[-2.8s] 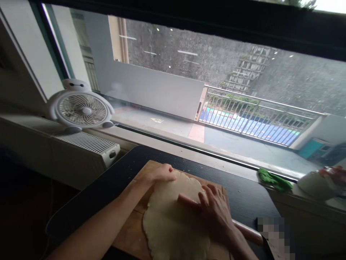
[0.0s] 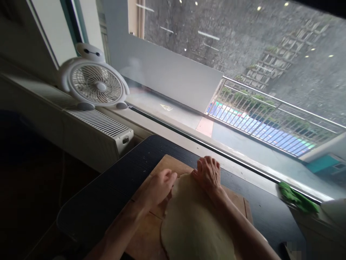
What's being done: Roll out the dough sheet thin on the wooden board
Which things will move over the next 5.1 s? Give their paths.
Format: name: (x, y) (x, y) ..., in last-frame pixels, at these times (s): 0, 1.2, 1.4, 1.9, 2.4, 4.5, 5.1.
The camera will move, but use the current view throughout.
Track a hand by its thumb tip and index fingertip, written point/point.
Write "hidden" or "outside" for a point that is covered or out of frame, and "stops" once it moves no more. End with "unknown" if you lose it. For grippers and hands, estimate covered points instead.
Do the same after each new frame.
wooden rolling pin with red label: (227, 207) (238, 217) (234, 196) (235, 202) (235, 214) hidden (231, 193)
pale dough sheet: (196, 222) (203, 226) (206, 226) (208, 225) (204, 223) (206, 216) (206, 214)
left hand: (177, 174)/(178, 180) (190, 183)/(190, 178) (190, 183)/(190, 173) (188, 182)/(188, 172) (188, 182)/(189, 172) (188, 185)/(188, 180) (187, 185)/(188, 180)
right hand: (199, 165)/(201, 162) (212, 181)/(212, 172) (215, 167)/(216, 161) (212, 168)/(214, 162) (207, 174)/(209, 164) unknown

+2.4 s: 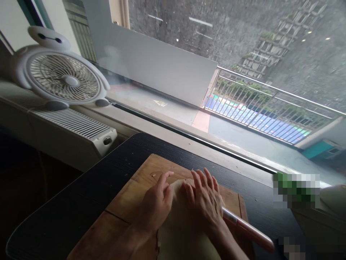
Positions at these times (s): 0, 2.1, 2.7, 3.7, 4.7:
wooden rolling pin with red label: (225, 215) hidden (222, 191) (222, 200) (230, 202)
pale dough sheet: (191, 227) (194, 220) (194, 217) (196, 225) (189, 230)
left hand: (172, 184)/(174, 172) (173, 188)/(174, 181) (171, 188)/(174, 181) (183, 172)/(180, 176) (180, 180)/(178, 183)

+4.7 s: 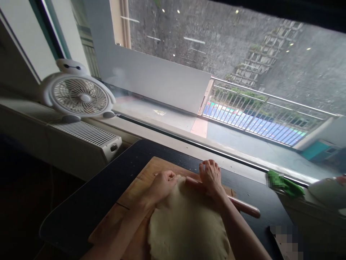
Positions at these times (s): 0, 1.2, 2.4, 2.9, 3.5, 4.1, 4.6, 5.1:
wooden rolling pin with red label: (222, 196) (220, 196) (214, 191) (210, 187) (213, 200) (210, 181) (225, 200) (216, 208)
pale dough sheet: (187, 222) (187, 219) (184, 225) (181, 219) (178, 215) (182, 208) (188, 222) (186, 223)
left hand: (178, 179)/(177, 183) (174, 179)/(177, 174) (177, 173)/(177, 181) (174, 170)/(177, 175) (173, 169)/(177, 175) (174, 168)/(177, 174) (185, 183)/(179, 183) (168, 187)/(166, 193)
right hand: (202, 170)/(201, 171) (196, 169)/(197, 167) (187, 171)/(188, 165) (185, 167)/(187, 160) (185, 176)/(186, 168) (189, 160)/(190, 156) (219, 190)/(220, 197) (197, 185)/(197, 189)

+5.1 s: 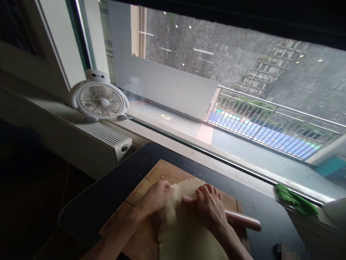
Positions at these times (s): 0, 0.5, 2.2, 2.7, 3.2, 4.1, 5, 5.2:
wooden rolling pin with red label: (220, 213) (216, 200) (222, 198) (228, 221) (222, 219) (218, 206) (219, 198) (213, 206)
pale dough sheet: (190, 225) (189, 218) (191, 221) (187, 222) (183, 223) (183, 220) (187, 218) (182, 223)
left hand: (174, 188)/(172, 193) (175, 176)/(175, 183) (184, 174)/(181, 180) (176, 189)/(172, 195) (175, 187)/(174, 194) stops
right hand: (202, 189)/(202, 193) (195, 174)/(197, 169) (218, 185)/(219, 196) (217, 202)/(216, 212) (194, 185)/(195, 177) (194, 174)/(196, 168) (190, 171)/(194, 171) (187, 172)/(189, 170)

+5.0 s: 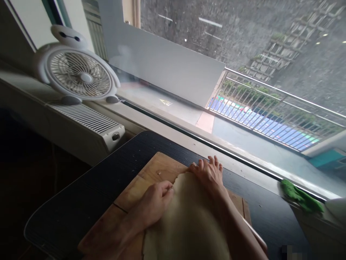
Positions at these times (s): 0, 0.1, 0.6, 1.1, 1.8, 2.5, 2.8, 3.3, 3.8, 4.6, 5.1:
wooden rolling pin with red label: (226, 205) (219, 214) (224, 201) (247, 224) (227, 232) (229, 235) (223, 231) (222, 221) (219, 214) (217, 193) (216, 189)
pale dough sheet: (187, 224) (181, 229) (186, 226) (193, 227) (185, 229) (188, 228) stops
left hand: (174, 191)/(175, 198) (174, 192)/(175, 199) (182, 179)/(177, 187) (196, 187)/(194, 186) (170, 187)/(172, 175) (166, 206)/(171, 186) (208, 200)/(208, 183) (208, 197)/(206, 181) (208, 199)/(209, 179) (208, 179)/(206, 166) (207, 181)/(210, 169)
right hand: (192, 170)/(196, 170) (189, 172)/(191, 168) (213, 180)/(215, 189) (234, 202)/(229, 208) (198, 193)/(196, 183) (237, 232)/(237, 241) (234, 225)/(234, 234) (241, 233)/(242, 241) (240, 220)/(237, 215) (232, 187)/(232, 179) (230, 181)/(227, 174)

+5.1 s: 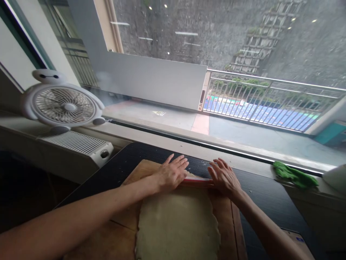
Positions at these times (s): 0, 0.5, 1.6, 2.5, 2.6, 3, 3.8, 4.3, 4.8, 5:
wooden rolling pin with red label: (198, 182) (198, 178) (195, 176) (192, 213) (189, 201) (191, 206) (222, 199) (210, 203) (207, 197) (207, 208)
pale dough sheet: (177, 220) (177, 220) (177, 220) (177, 220) (177, 220) (177, 220) (176, 228) (174, 217) (173, 230) (173, 235)
left hand: (186, 175)/(191, 164) (185, 171)/(189, 165) (182, 166)/(185, 165) (170, 203)/(177, 186) (171, 191)/(175, 176) (169, 197)/(176, 180) (186, 184)/(186, 180) (172, 181)/(170, 179) unknown
right hand: (211, 171)/(210, 166) (209, 171)/(208, 167) (201, 175)/(202, 169) (199, 213)/(199, 204) (196, 190)/(196, 182) (195, 199)/(195, 184) (228, 228)/(225, 221) (214, 233)/(217, 225) (208, 213)/(209, 207) (201, 214)/(210, 216)

